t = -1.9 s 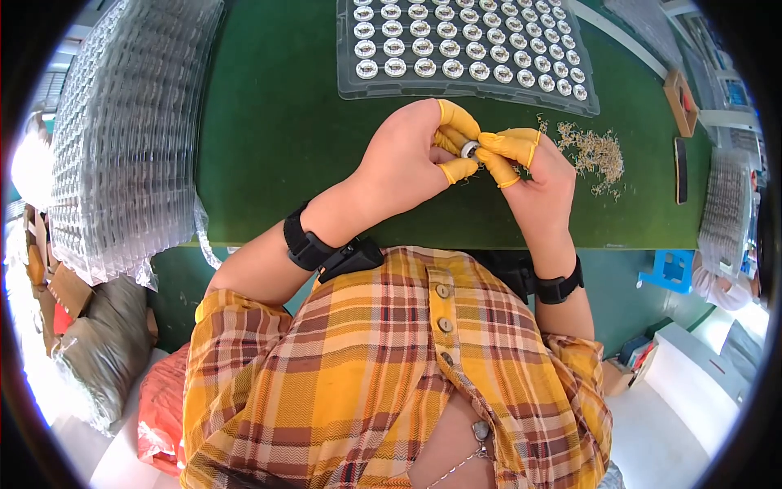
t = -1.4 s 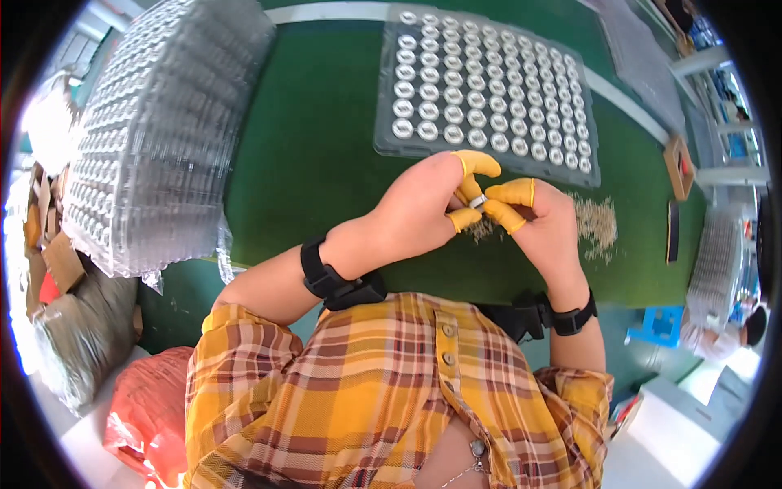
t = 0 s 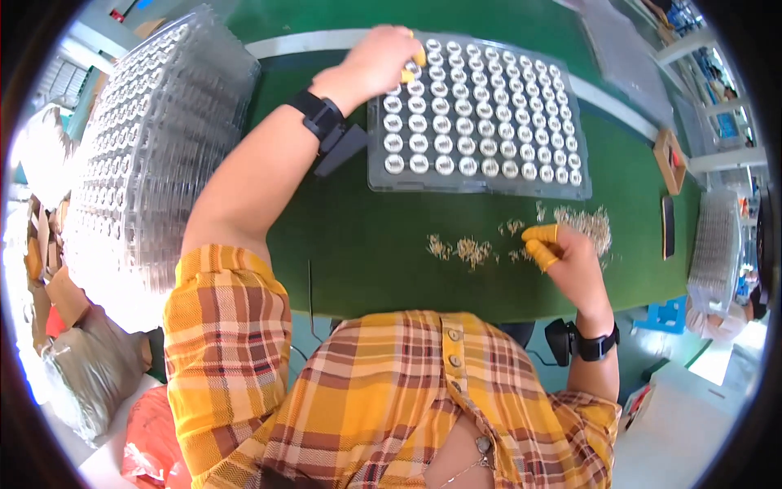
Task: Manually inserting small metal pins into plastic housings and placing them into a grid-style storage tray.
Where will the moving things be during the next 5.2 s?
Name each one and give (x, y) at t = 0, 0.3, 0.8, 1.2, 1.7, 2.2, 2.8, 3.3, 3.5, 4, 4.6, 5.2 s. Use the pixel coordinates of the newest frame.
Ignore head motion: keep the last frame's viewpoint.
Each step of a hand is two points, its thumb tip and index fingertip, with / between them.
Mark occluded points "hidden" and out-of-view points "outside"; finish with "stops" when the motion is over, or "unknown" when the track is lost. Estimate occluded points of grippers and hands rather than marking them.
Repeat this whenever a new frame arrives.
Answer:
round white plastic housing: (414, 67) (433, 136) (455, 228) (458, 228) (471, 233) (477, 210) (476, 217) (477, 223) (479, 228) (452, 224) (465, 213) (468, 224)
left hand: (403, 69)/(418, 58) (433, 151)/(442, 134) (448, 238)/(460, 218) (451, 235)/(470, 218) (460, 242)/(481, 231) (474, 222)/(485, 199) (473, 231)/(477, 203) (475, 237)/(477, 210) (476, 241)/(483, 212) (454, 234)/(463, 211) (467, 229)/(475, 202) (465, 236)/(472, 212)
right hand: (531, 247)/(530, 235) (526, 248)/(527, 240) (514, 240)/(516, 234) (528, 224)/(531, 215) (519, 214)/(518, 205) (516, 212)/(522, 206) (498, 221)/(504, 209) (495, 227)/(500, 217) (493, 231)/(499, 222) (522, 221)/(523, 213) (500, 224)/(503, 216) (498, 227)/(508, 224)

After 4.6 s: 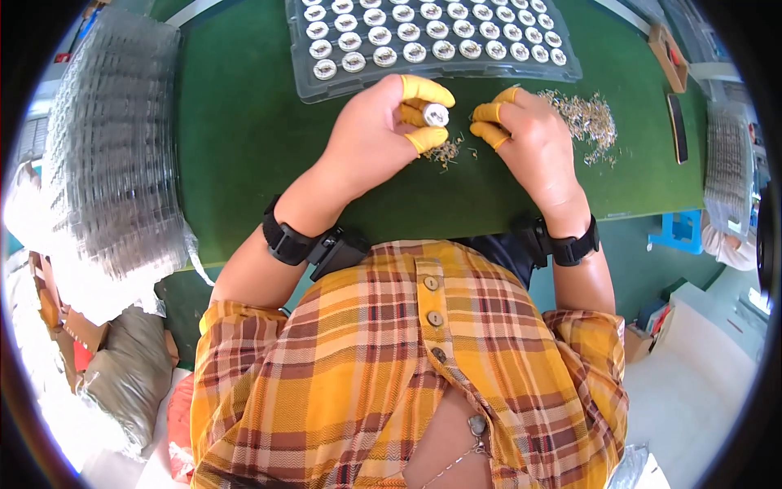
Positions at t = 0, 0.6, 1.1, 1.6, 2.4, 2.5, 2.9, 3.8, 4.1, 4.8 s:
round white plastic housing: (436, 115) (445, 129) (436, 127) (441, 126) (438, 121) (439, 123) (446, 127) (451, 133) (450, 130) (450, 137)
left hand: (443, 133)/(447, 100) (444, 144)/(447, 114) (432, 139)/(438, 109) (439, 139)/(443, 108) (437, 134)/(437, 103) (439, 137)/(440, 106) (448, 141)/(443, 109) (451, 147)/(446, 116) (450, 145)/(445, 114) (450, 155)/(456, 104)
right hand: (486, 125)/(487, 115) (485, 130)/(496, 125) (499, 126)/(505, 121) (490, 130)/(494, 119) (484, 120)/(482, 108) (481, 124)/(480, 112) (471, 126)/(474, 111) (471, 133)/(473, 124) (469, 134)/(472, 125) (463, 141)/(471, 125)

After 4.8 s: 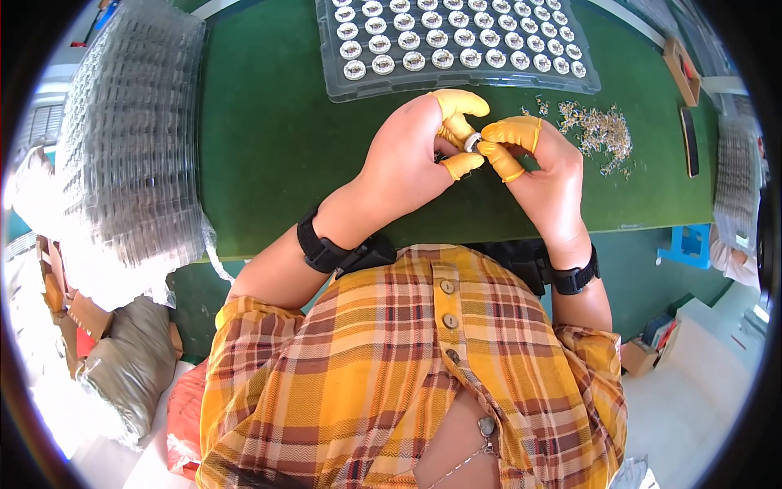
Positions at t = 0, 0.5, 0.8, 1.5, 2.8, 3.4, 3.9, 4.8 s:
round white plastic housing: (473, 143) (475, 147) (475, 145) outside hidden hidden hidden hidden
round white plastic housing: hidden hidden hidden hidden (410, 102) (454, 148) (471, 133) (482, 143)
left hand: (471, 161)/(479, 111) (475, 165)/(484, 118) (476, 164)/(487, 112) (345, 25)/(342, 9) (411, 114)/(418, 82) (445, 163)/(462, 141) (476, 147)/(470, 117) (478, 162)/(478, 129)
right hand: (486, 147)/(494, 133) (487, 149)/(497, 135) (491, 145)/(494, 128) outside (534, 103)/(530, 92) (499, 163)/(508, 157) (496, 149)/(494, 124) (500, 144)/(506, 129)

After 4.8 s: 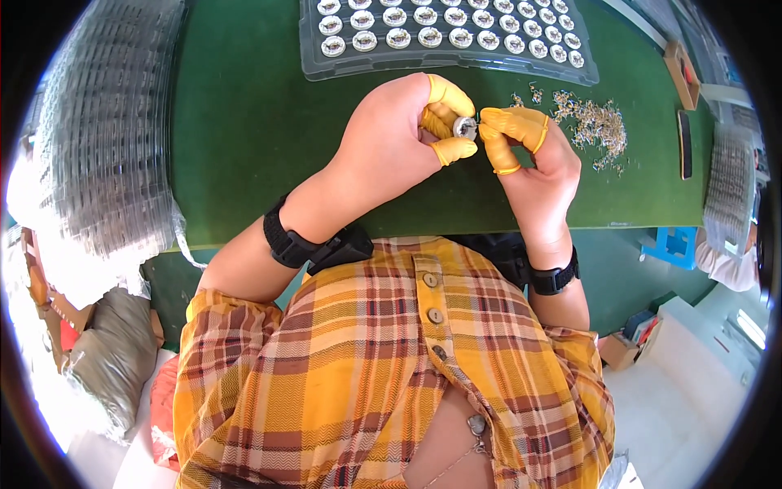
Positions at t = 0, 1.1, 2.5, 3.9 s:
round white plastic housing: (466, 128) (463, 131) (438, 113) (454, 124)
left hand: (460, 148)/(463, 113) (460, 150)/(460, 115) (436, 129)/(447, 94) (454, 145)/(456, 107)

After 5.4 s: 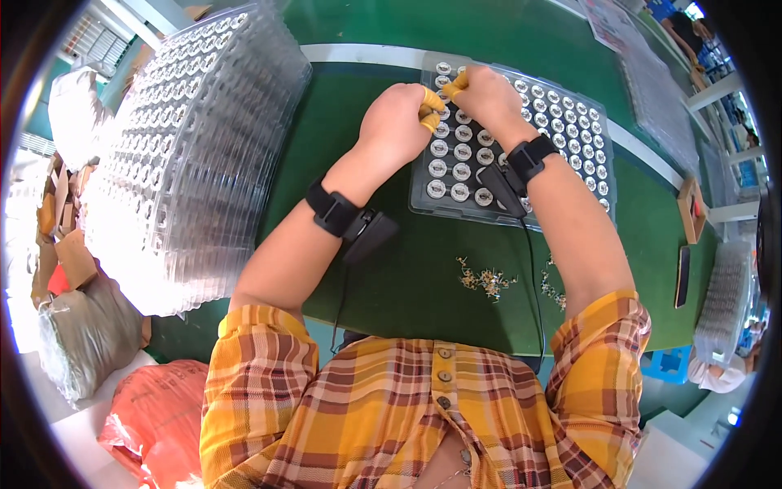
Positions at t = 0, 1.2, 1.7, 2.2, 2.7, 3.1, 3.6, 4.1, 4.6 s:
round white plastic housing: hidden (481, 265) (507, 258) (498, 257) (503, 250) (500, 265) (501, 271) (481, 256) (493, 254)
left hand: (429, 119)/(433, 107) (466, 261)/(484, 245) (503, 269)/(510, 240) (495, 268)/(501, 241) (499, 264)/(506, 235) (496, 277)/(503, 251) (493, 281)/(513, 255) (477, 268)/(492, 238) (494, 271)/(505, 246)
right hand: (452, 94)/(464, 89) (516, 278)/(518, 272) (518, 267)/(526, 256) (519, 261)/(526, 252) (526, 260)/(531, 247) (516, 266)/(522, 254) (509, 276)/(517, 263) (508, 280)/(511, 268) (535, 268)/(536, 248)

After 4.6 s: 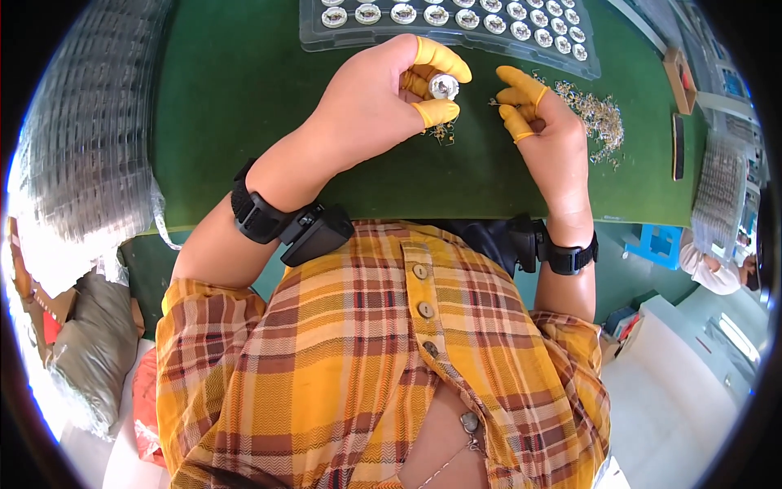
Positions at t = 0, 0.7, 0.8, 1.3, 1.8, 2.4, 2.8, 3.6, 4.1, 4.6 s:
round white plastic housing: (444, 87) (446, 87) (447, 87) (450, 88) (448, 86) (455, 91) (464, 96) (465, 106) (456, 106) outside
left hand: (449, 109)/(459, 75) (447, 108)/(459, 71) (449, 107)/(460, 69) (451, 108)/(458, 70) (449, 106)/(457, 66) (455, 108)/(463, 69) (461, 112)/(467, 72) (459, 126)/(464, 84) (449, 121)/(474, 68) (374, 11)/outside
right hand: (507, 108)/(505, 81) (504, 106)/(507, 81) (510, 103)/(513, 78) (499, 108)/(501, 95) (523, 112)/(527, 98) (521, 102)/(523, 94) (505, 106)/(502, 84) (489, 111)/(492, 90) (478, 111)/(481, 94) outside

